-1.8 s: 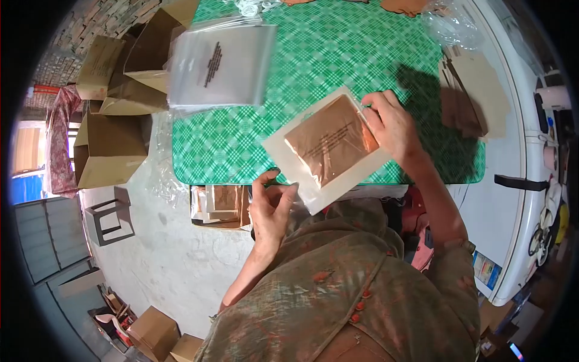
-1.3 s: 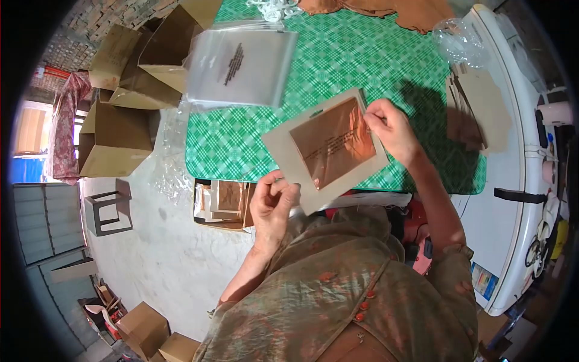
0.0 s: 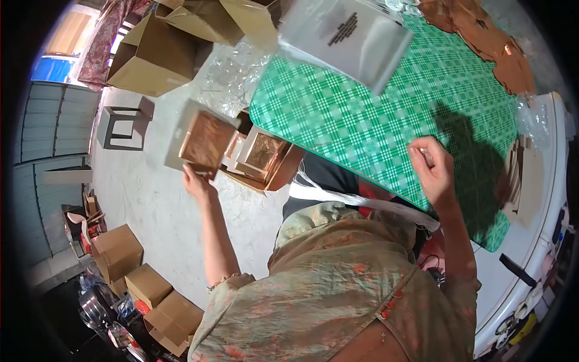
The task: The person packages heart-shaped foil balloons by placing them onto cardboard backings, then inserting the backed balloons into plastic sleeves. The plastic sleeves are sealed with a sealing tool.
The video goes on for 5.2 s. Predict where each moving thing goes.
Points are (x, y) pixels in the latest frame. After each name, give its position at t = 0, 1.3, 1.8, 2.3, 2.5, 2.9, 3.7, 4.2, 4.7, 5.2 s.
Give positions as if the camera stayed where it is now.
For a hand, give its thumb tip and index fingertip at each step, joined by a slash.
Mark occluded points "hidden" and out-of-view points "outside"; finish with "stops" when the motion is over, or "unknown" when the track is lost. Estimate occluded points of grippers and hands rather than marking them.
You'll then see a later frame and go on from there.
copper foil balloon packaged in a plastic sleeve: (204, 141) (307, 144) (307, 144) (307, 144) (307, 144) (307, 144) (307, 144) (307, 144) hidden hidden
copper letter A foil balloon: hidden (487, 20) (487, 20) (479, 17) (479, 18) (483, 15) (492, 40) (445, 101) (434, 103) (428, 105)
left hand: (184, 163)/(192, 162) outside (461, 27)/(462, 21) (468, 27)/(464, 25) (470, 27)/(466, 26) (475, 14)/(471, 14) (464, 70)/(466, 64) (403, 197)/(411, 173) (422, 138)/(431, 97) (424, 19)/(419, 2)
right hand: (412, 151)/(411, 151) (490, 84)/(493, 70) (475, 49)/(475, 46) (479, 37)/(480, 46) (479, 37)/(481, 45) (475, 36)/(475, 30) (463, 44)/(462, 29) (500, 60)/(499, 52) (446, 29)/(446, 23) (446, 23)/(449, 24)

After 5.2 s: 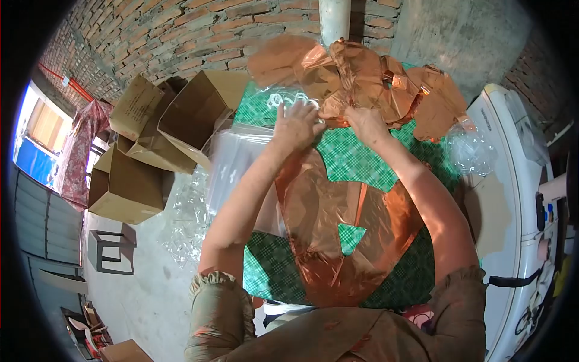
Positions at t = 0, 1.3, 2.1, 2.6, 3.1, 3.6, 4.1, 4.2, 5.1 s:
wide tapered copper foil balloon: (330, 86) (341, 89) (339, 91) (338, 91) (337, 88) (336, 86) (337, 85) (337, 86) (343, 58)
left hand: (324, 129)/(317, 108) (331, 96)/(331, 97) (329, 94)/(330, 98) (330, 95)/(330, 98) (332, 98)/(332, 101) (335, 104)/(334, 102) (330, 99)/(333, 103) (330, 96)/(332, 101) (339, 44)/(341, 46)
right hand: (347, 118)/(351, 116) (347, 126)/(347, 123) (343, 111)/(348, 113) (342, 108)/(346, 110) (338, 103)/(342, 100) (337, 99)/(345, 95) (340, 99)/(345, 95) (338, 114)/(342, 111) (304, 97)/(306, 79)

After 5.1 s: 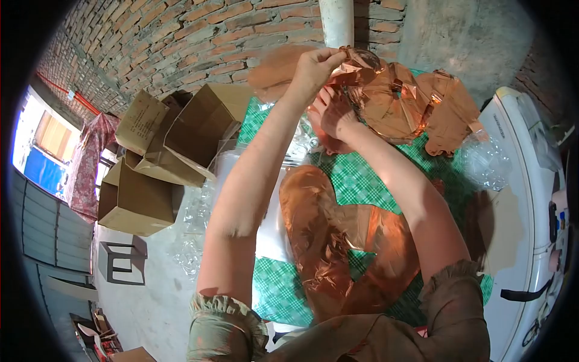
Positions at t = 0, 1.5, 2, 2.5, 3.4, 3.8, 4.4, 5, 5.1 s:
wide tapered copper foil balloon: (348, 71) (191, 45) (445, 167) (375, 274) (361, 269) (354, 267) (362, 262) stops
right hand: (310, 113)/(311, 94) (334, 96)/(330, 91) (435, 140)/(426, 129) (452, 145)/(448, 140) (361, 179)/(360, 175) (359, 177)/(359, 170) (365, 170)/(360, 164) (365, 178)/(361, 166) (365, 195)/(363, 177)

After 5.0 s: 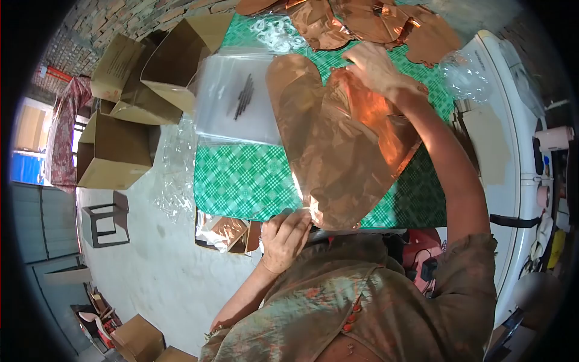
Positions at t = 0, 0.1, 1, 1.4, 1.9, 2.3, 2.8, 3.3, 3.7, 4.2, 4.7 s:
left hand: (306, 224)/(307, 217) (304, 225)/(308, 216) (316, 134)/(324, 104) (318, 103)/(323, 87) (321, 102)/(326, 90) (320, 102)/(326, 88) (319, 104)/(326, 89) (318, 105)/(327, 88) (364, 126)/(362, 95) (361, 117)/(351, 82) (351, 120)/(345, 89)
right hand: (349, 67)/(345, 57) (350, 82)/(347, 66) (407, 110)/(418, 84) (414, 139)/(425, 112) (412, 144)/(422, 117) (412, 141)/(424, 112) (351, 138)/(350, 106) (347, 138)/(347, 106) (351, 137)/(350, 109) (351, 137)/(352, 104) (364, 147)/(372, 112)

